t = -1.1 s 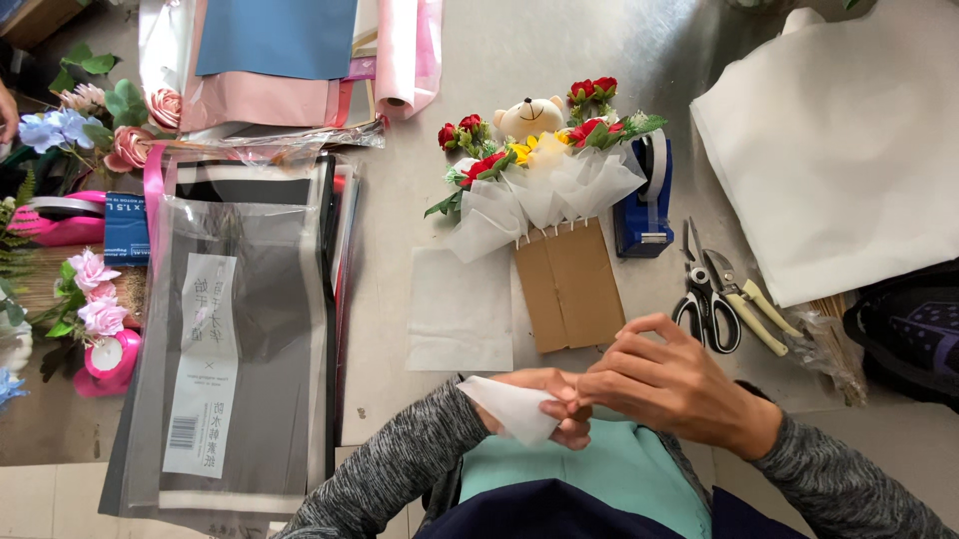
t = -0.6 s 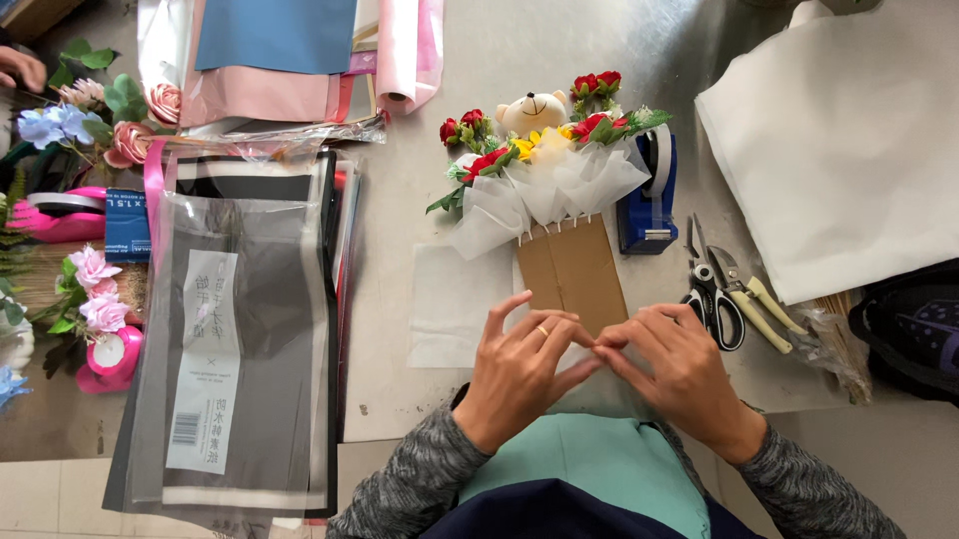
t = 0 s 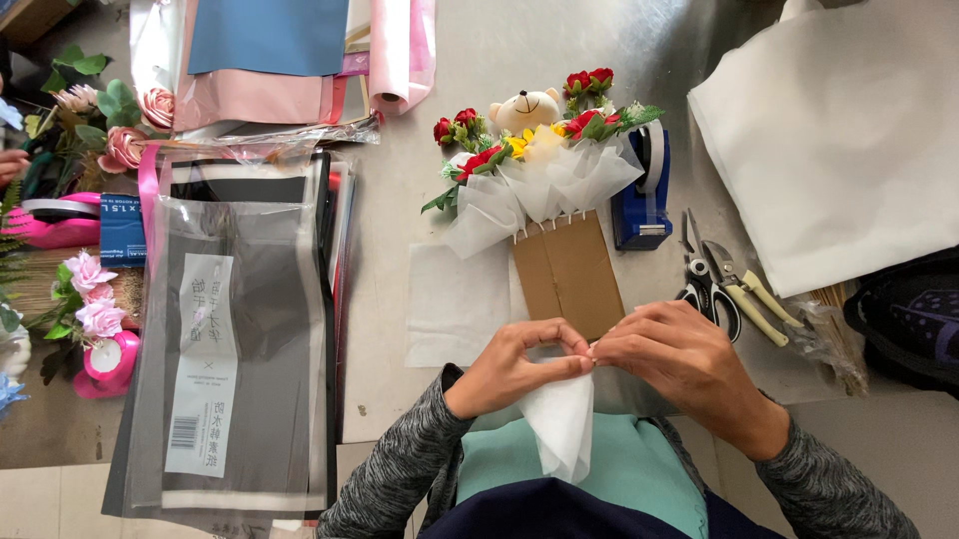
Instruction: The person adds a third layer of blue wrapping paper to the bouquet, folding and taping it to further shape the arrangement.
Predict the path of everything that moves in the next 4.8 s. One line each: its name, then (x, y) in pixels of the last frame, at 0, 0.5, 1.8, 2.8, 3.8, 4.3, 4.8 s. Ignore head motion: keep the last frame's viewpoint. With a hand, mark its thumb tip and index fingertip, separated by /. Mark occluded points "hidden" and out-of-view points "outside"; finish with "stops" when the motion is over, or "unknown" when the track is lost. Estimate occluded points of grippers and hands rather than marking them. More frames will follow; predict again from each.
folded white tissue paper: (560, 419) (532, 418) (549, 266) (501, 204) (495, 209) (513, 201) (514, 200)
left hand: (590, 363)/(589, 363) (583, 380)/(577, 404) (543, 287)/(508, 261) (539, 273)/(540, 237) (538, 273)/(536, 239) (528, 244)/(530, 201) (526, 238)/(534, 202)
right hand: (603, 358)/(597, 358) (590, 386)/(590, 378) (552, 281)/(570, 286) (529, 202)/(551, 201) (520, 200)/(513, 196) (655, 230)/(661, 222) (652, 229)/(655, 233)

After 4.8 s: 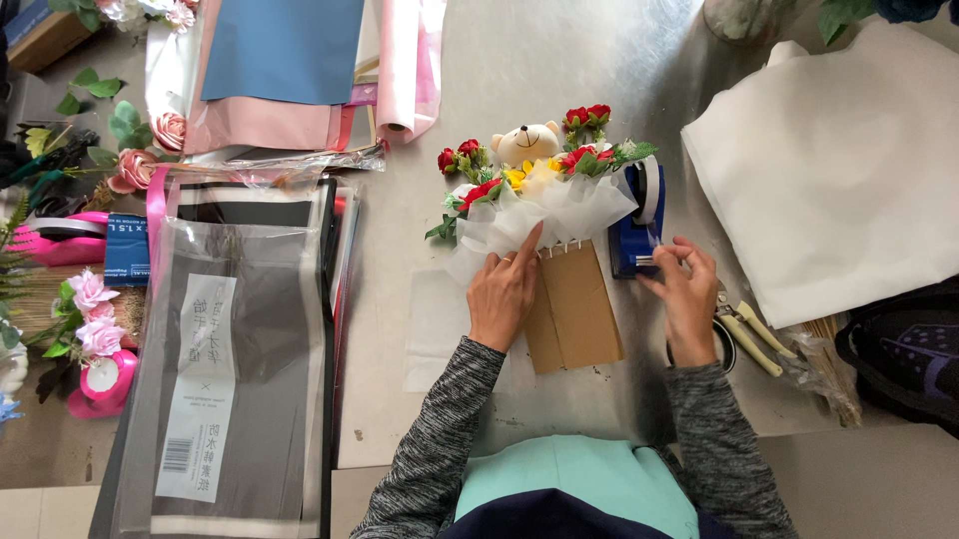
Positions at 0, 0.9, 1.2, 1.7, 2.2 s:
left hand: (532, 260)/(541, 226) (529, 257)/(529, 215) (531, 259)/(530, 215) (530, 259)/(527, 221) (535, 293)/(531, 271)
right hand: (654, 254)/(657, 257) (585, 301)/(578, 275) (556, 262)/(552, 232) (546, 250)/(539, 223) (537, 251)/(537, 229)

